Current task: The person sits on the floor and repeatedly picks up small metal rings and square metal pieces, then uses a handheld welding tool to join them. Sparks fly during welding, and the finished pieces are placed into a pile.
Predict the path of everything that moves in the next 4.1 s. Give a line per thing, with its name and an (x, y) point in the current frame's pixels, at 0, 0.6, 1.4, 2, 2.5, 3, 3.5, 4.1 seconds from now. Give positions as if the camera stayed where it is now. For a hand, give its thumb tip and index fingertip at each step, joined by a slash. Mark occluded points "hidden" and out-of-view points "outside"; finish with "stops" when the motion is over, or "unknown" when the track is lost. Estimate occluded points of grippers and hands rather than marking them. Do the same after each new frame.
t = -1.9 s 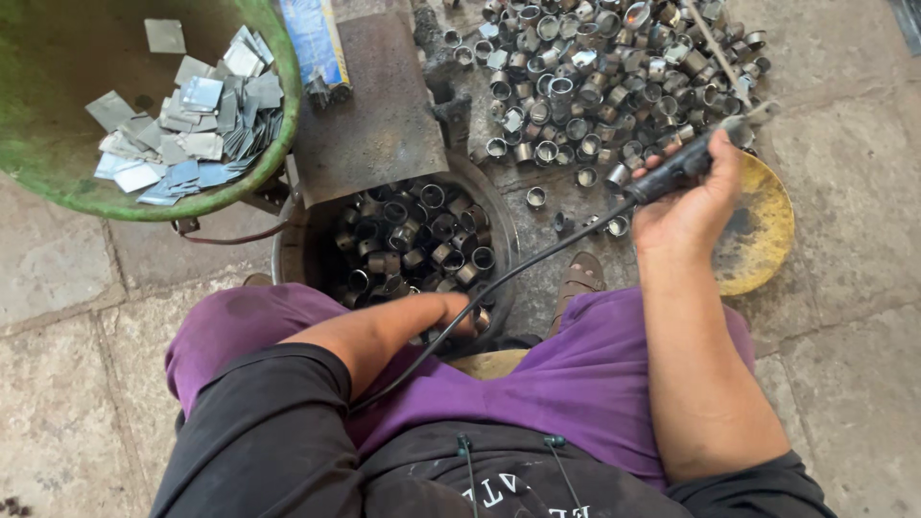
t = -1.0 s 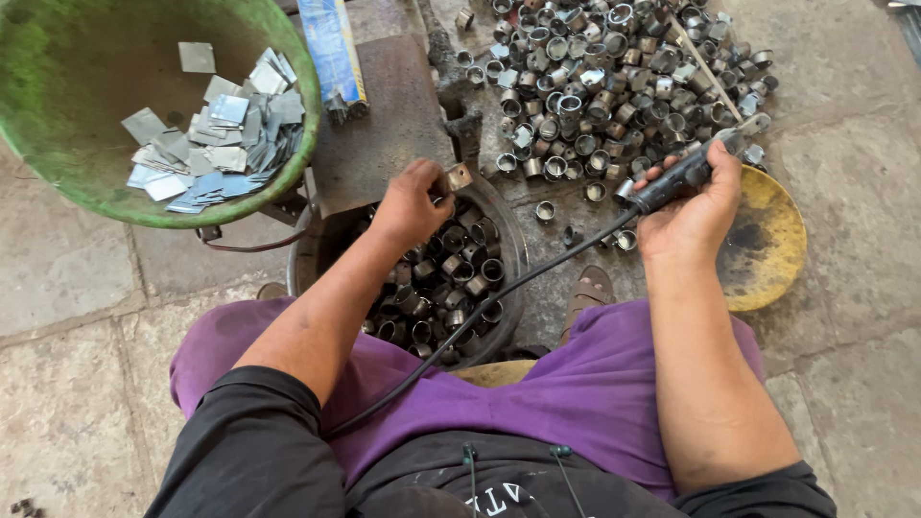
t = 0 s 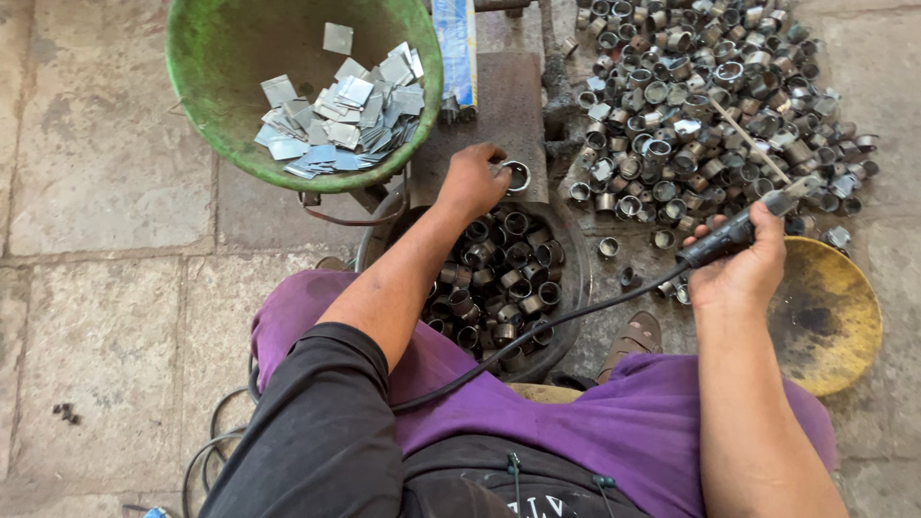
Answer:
black welding electrode holder: (737, 233) (732, 236) (721, 226) (718, 226) (718, 227) (704, 227) (696, 225) (695, 221)
square metal plate: hidden hidden hidden hidden (353, 137) (458, 124) (525, 171) (528, 170)
left hand: (508, 168)/(502, 152) (414, 99)/(366, 100) (374, 144)/(347, 126) (349, 111)/(348, 100) (356, 150)/(355, 131) (446, 142)/(443, 125) (514, 192)/(516, 154) (513, 193)/(513, 147)
right hand: (764, 208)/(748, 212) (752, 212)/(738, 218) (740, 206)/(721, 211) (737, 206)/(717, 212) (738, 207)/(718, 211) (716, 210)/(705, 214) (694, 215)/(695, 212) (676, 218)/(686, 210)

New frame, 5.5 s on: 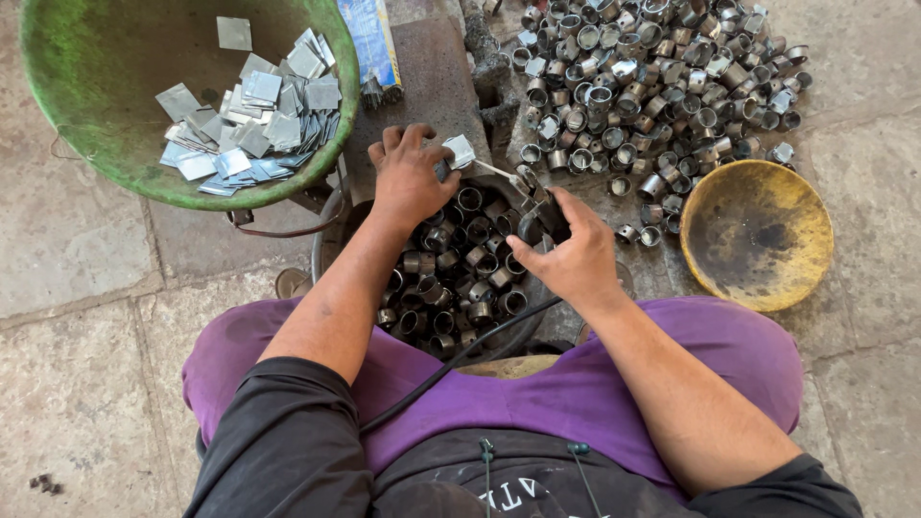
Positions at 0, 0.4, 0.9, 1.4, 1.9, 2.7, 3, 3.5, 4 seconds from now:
black welding electrode holder: (547, 214) (547, 215) (551, 219) (536, 201) (519, 202) (523, 207) (664, 167) (652, 187) (686, 179)
small steel ring: (456, 157) (454, 157) (453, 156) (451, 155) (451, 155) (451, 155) (451, 155) (462, 161) (474, 200)
square metal plate: (458, 151) (455, 152) (455, 150) (455, 148) (455, 148) (455, 148) (455, 148) (467, 156) (480, 198)
left hand: (454, 179)/(448, 158) (452, 178)/(447, 156) (450, 179)/(444, 154) (406, 111)/(395, 87) (403, 110)/(393, 87) (400, 103)/(388, 75) (402, 107)/(394, 67) (452, 174)/(486, 113) (464, 223)/(491, 177)
right hand: (511, 243)/(545, 195) (511, 241)/(543, 197) (515, 236)/(542, 187) (500, 235)/(547, 175) (482, 237)/(527, 178) (486, 230)/(517, 176) (692, 136)/(669, 144) (668, 161)/(654, 168) (721, 150)/(691, 160)

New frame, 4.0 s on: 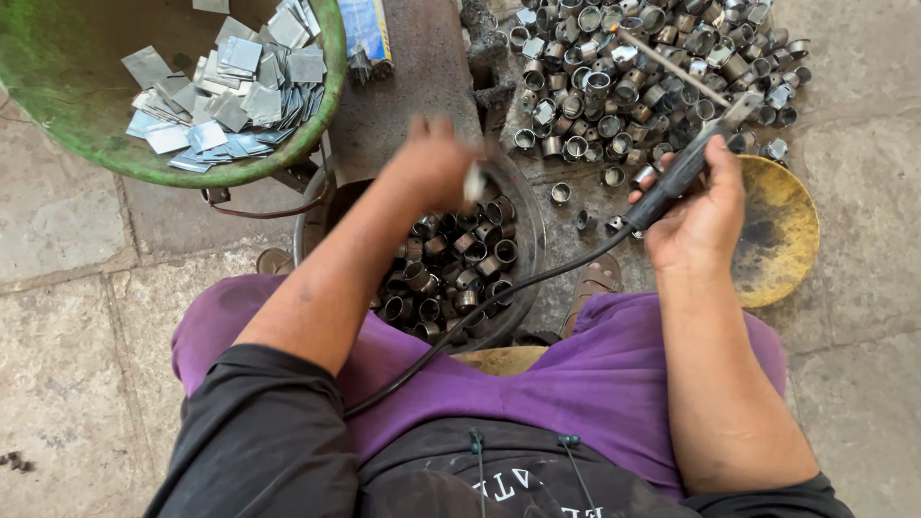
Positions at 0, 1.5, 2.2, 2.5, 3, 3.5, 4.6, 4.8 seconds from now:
black welding electrode holder: (685, 171) (705, 170) (701, 173) (698, 173) (692, 175) (659, 176) (558, 193) (556, 195)
square metal plate: (473, 183) (663, 86) stops
left hand: (457, 207)/(485, 161) (454, 153)/(462, 137) (338, 81)/(330, 54) (321, 88)/(287, 62) (344, 83)/(320, 65) (460, 148)/(458, 109) (453, 150)/(449, 131) (453, 152)/(449, 133)
right hand: (723, 143)/(691, 152) (751, 145)/(721, 150) (739, 147)/(718, 148) (734, 150)/(713, 152) (729, 150)/(699, 158) (669, 161)/(668, 157) (515, 223)/(563, 165) (515, 223)/(561, 165)

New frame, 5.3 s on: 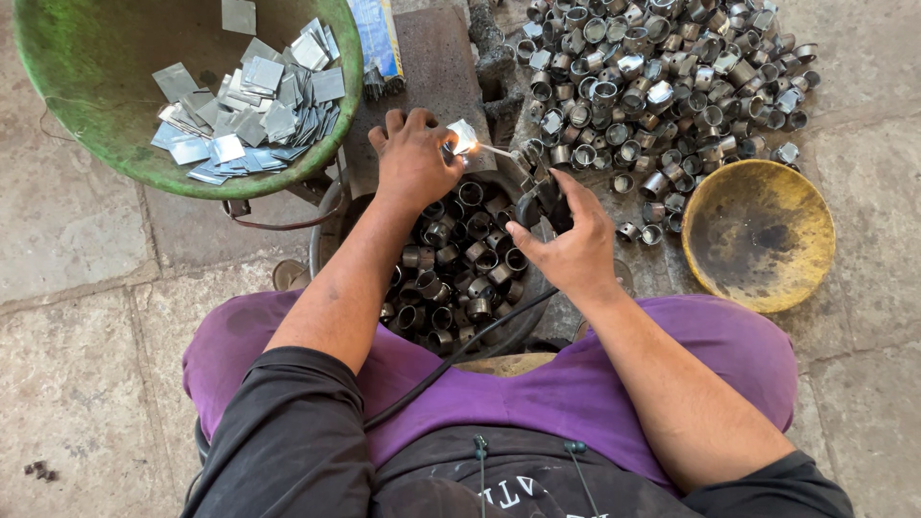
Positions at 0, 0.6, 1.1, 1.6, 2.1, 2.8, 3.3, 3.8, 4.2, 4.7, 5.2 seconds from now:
black welding electrode holder: (550, 199) (545, 197) (568, 182) (519, 198) (517, 196) (509, 190) (681, 181) (686, 178) (697, 173) (732, 170) (720, 177)
small steel ring: (459, 142) (457, 143) (456, 143) (456, 143) (456, 143) (460, 147) (462, 150) (450, 141) (439, 122) hidden hidden
square metal plate: (460, 137) (458, 137) (456, 137) (456, 137) (456, 137) (461, 142) (465, 145) (453, 135) (445, 118) (596, 138) hidden
left hand: (455, 164)/(451, 143) (458, 156)/(443, 122) (445, 164)/(438, 127) (406, 125)/(397, 89) (412, 112)/(406, 80) (415, 107)/(406, 74) (454, 174)/(471, 105) (455, 158)/(450, 88) (451, 140)/(425, 72) (530, 206)/(537, 151) (491, 306)/(478, 285)
right hand: (510, 228)/(553, 172) (516, 227)/(540, 197) (520, 207)/(577, 155) (485, 229)/(523, 167) (483, 227)/(519, 165) (480, 223)/(512, 166) (710, 136)/(690, 149) (707, 152)/(692, 160) (723, 146)/(705, 156) (774, 144)/(743, 153) (755, 149)/(737, 157)

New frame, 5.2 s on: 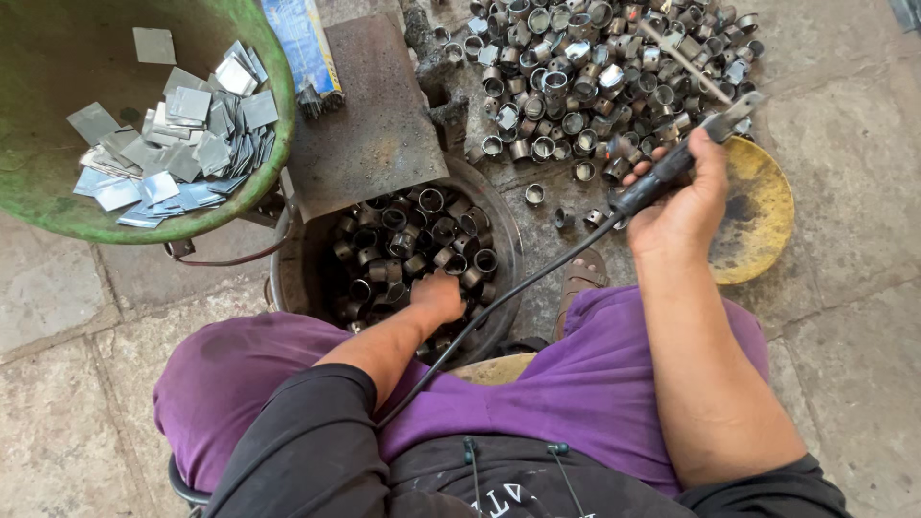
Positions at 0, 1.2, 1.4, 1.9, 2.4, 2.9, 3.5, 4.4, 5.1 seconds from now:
black welding electrode holder: (673, 165) (578, 168) (576, 163) (571, 169) (568, 170) (569, 171) (562, 175) (561, 174) (554, 173)
left hand: (462, 307)/(448, 286) (408, 175)/(401, 160) (406, 169)/(395, 144) (417, 178)/(426, 132) (418, 171)/(409, 110) (275, 103)/(263, 61) (266, 129)/(255, 99) (269, 128)/(259, 102) (278, 112)/(273, 82)
right hand: (705, 136)/(689, 145) (580, 139)/(586, 141) (569, 138)/(578, 137) (566, 145)/(573, 142) (562, 146)/(572, 139) (561, 147)/(573, 140) (554, 150)/(565, 142) (551, 152)/(561, 140) (547, 154)/(557, 146)

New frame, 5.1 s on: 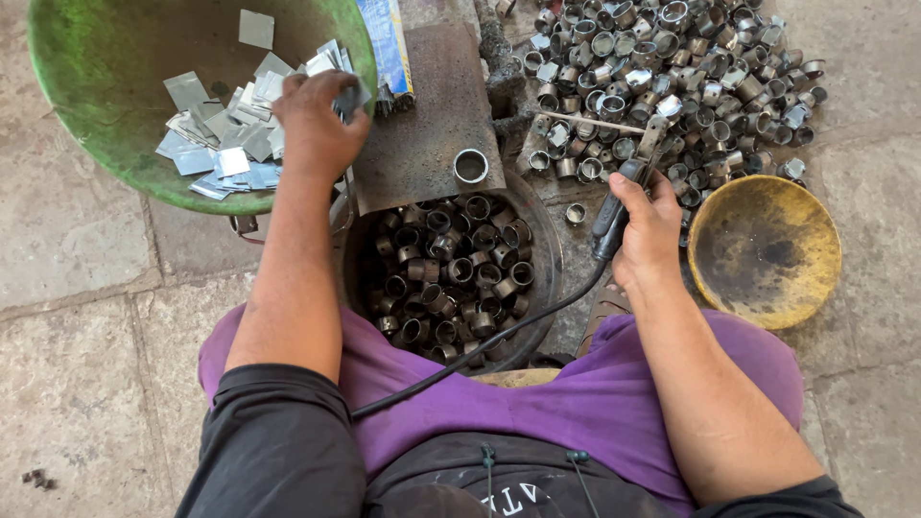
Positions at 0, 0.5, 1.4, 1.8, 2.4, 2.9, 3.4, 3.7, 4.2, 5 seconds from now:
black welding electrode holder: (622, 196) (620, 195) (601, 194) (573, 209) (573, 212) (572, 213) (568, 214) (566, 213) (563, 214) (557, 217)
square metal plate: (351, 98) (474, 166) (472, 158) stops
left hand: (363, 116)/(362, 88) (474, 183)/(478, 143) (466, 183)/(454, 127) (469, 181)/(467, 166) (469, 181)/(467, 166) (467, 180)/(466, 168) (471, 183)/(468, 167) (471, 183)/(467, 167) (462, 185)/(459, 162) (434, 124)/(428, 96)
right hand: (618, 177)/(627, 170) (613, 179)/(623, 174) (560, 210)/(600, 182) (530, 237)/(578, 191) (531, 241)/(577, 191) (530, 242)/(572, 193) (525, 244)/(567, 193) (526, 243)/(567, 194) (524, 244)/(560, 200) (514, 243)/(557, 188)

